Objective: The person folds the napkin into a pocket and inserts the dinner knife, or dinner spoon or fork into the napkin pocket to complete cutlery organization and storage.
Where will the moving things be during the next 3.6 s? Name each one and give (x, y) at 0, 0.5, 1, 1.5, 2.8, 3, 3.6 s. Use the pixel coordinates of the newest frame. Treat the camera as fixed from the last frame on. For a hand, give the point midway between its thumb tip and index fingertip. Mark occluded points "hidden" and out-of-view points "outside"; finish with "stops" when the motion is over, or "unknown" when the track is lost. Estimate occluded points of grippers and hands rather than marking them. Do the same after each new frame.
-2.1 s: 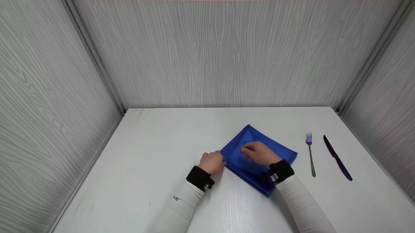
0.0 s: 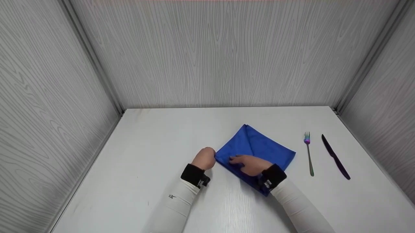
left hand: (211, 155) (210, 157) (220, 159) (223, 159) stops
right hand: (234, 162) (233, 161) (232, 161) (229, 140) (237, 131) (238, 132) (253, 179)

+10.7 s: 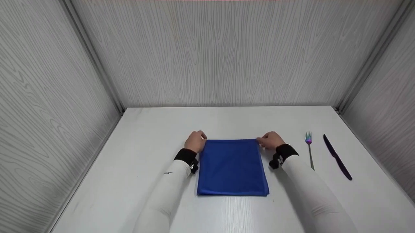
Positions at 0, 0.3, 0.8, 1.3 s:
left hand: (204, 137) (216, 148) (214, 148) (212, 165)
right hand: (256, 138) (254, 141) (254, 140) (242, 151)

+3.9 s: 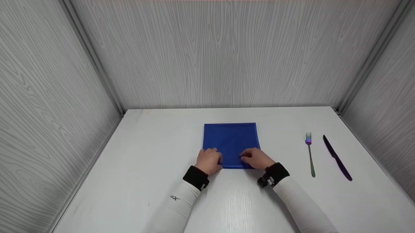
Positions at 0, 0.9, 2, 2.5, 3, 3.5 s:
left hand: (218, 162) (219, 159) (202, 153) stops
right hand: (238, 154) (243, 156) (248, 156) (257, 151) (256, 148) (260, 152)

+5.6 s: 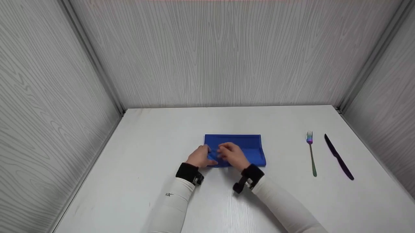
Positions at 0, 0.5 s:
right hand: (218, 144) (235, 146)

